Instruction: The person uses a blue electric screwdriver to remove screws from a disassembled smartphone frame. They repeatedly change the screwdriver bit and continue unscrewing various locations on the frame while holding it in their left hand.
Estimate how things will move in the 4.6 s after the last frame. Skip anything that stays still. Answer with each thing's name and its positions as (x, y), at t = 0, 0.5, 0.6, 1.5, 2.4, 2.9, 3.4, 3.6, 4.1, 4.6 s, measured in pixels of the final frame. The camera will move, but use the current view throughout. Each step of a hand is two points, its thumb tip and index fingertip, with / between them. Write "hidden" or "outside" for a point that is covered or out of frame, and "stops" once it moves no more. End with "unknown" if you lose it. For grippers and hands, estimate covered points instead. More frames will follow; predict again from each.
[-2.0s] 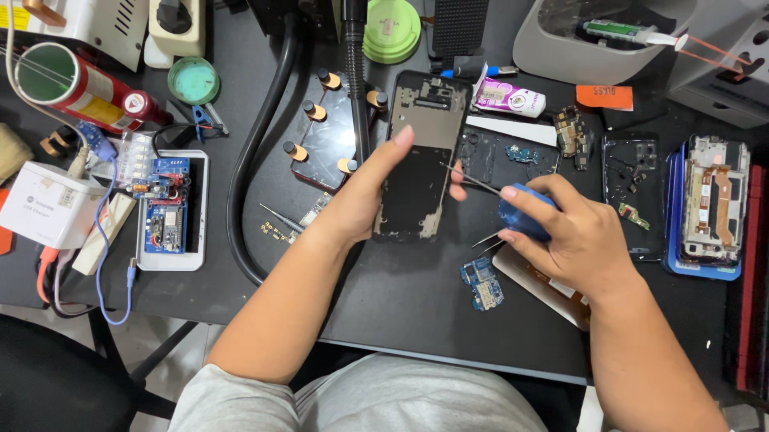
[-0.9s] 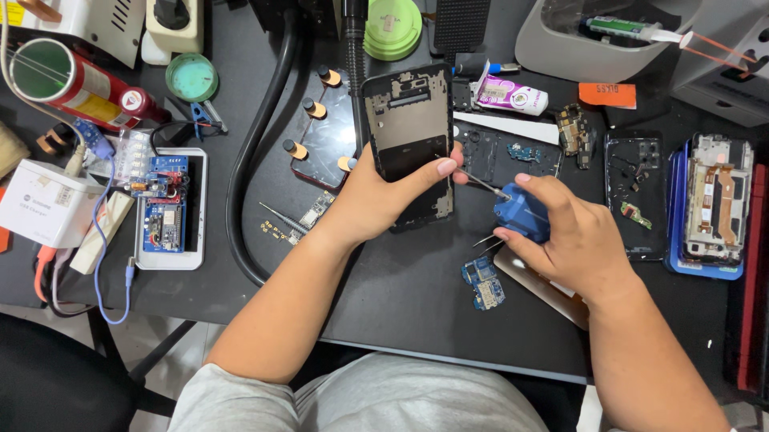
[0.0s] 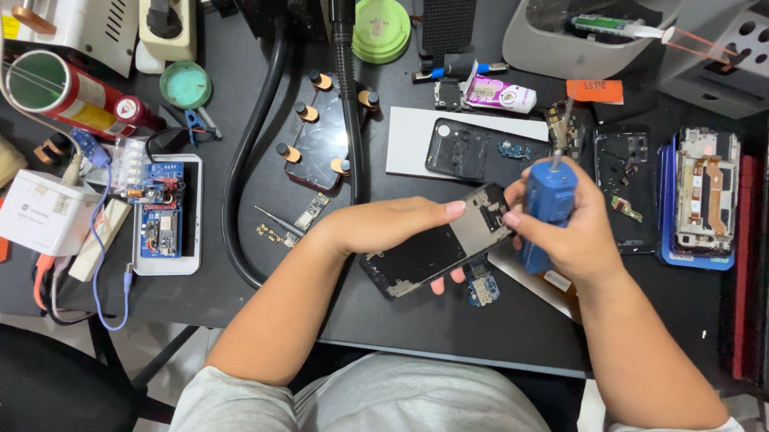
black smartphone frame: (437, 242) (476, 180) (472, 180) (410, 119) stops
blue electric screwdriver: (548, 204) (584, 194) (582, 196) (562, 193) (549, 193) (545, 194) (520, 206) (528, 202) (517, 204) (494, 217)
left hand: (457, 203)/(468, 261) (389, 125)/(463, 124) (390, 125)/(467, 133) (321, 118)/(392, 95) (316, 119)/(389, 92) (313, 119)/(388, 90) (324, 122)/(396, 95) (321, 118)/(388, 90) (322, 121)/(387, 93) (324, 124)/(387, 95)
right hand: (508, 218)/(527, 176) (551, 184)/(583, 155) (547, 187)/(582, 157) (541, 203)/(561, 156) (529, 206)/(545, 159) (524, 206)/(540, 158) (502, 222)/(514, 174) (508, 216)/(525, 169) (499, 218)/(513, 172) (478, 234)/(488, 185)

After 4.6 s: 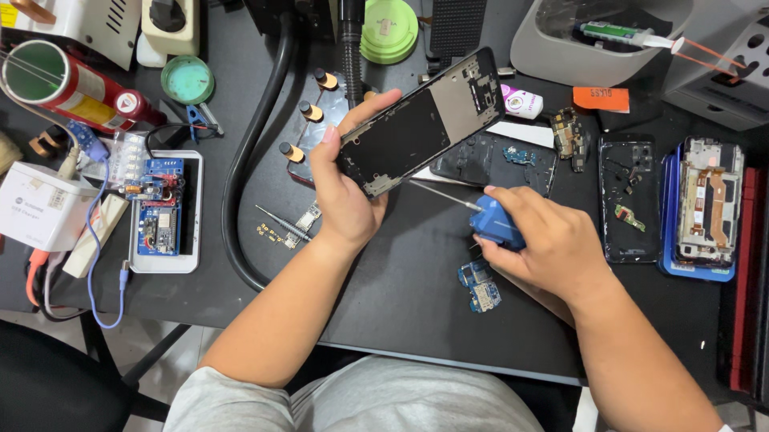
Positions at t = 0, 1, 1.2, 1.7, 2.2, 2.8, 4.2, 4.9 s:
black smartphone frame: (419, 122) (417, 119) (417, 120) (418, 120) (421, 117) (435, 140) (451, 167) (427, 145)
blue electric screwdriver: (496, 222) (510, 211) (504, 216) (489, 226) (474, 243) (527, 210) (508, 223) (550, 204)
left hand: (328, 124)/(393, 96) (332, 126)/(398, 101) (331, 127)/(396, 102) (334, 132)/(398, 105) (333, 139)/(396, 103) (351, 99)/(432, 92) (384, 117)/(455, 124) (347, 99)/(424, 100)
right hand: (479, 238)/(491, 190) (495, 226)/(509, 180) (488, 230)/(502, 184) (476, 243)/(486, 197) (458, 263)/(465, 213) (509, 224)/(526, 181) (497, 239)/(500, 193) (528, 217)/(546, 176)

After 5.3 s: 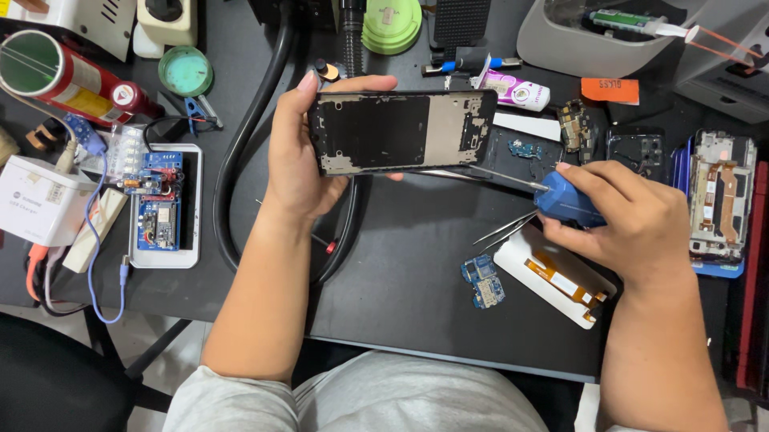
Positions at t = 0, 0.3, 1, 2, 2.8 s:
black smartphone frame: (404, 132) (404, 130) (412, 140) (427, 142) (455, 202)
blue electric screwdriver: (566, 199) (574, 197) (592, 189) (606, 182) (539, 205)
left hand: (305, 74)/(393, 81) (305, 75)/(393, 80) (320, 81)/(406, 91) (325, 80)/(417, 91) (424, 141)/(477, 172)
right hand: (546, 212)/(566, 170) (557, 207)/(578, 172) (571, 192)/(600, 154) (574, 183)/(619, 149) (516, 218)/(537, 175)

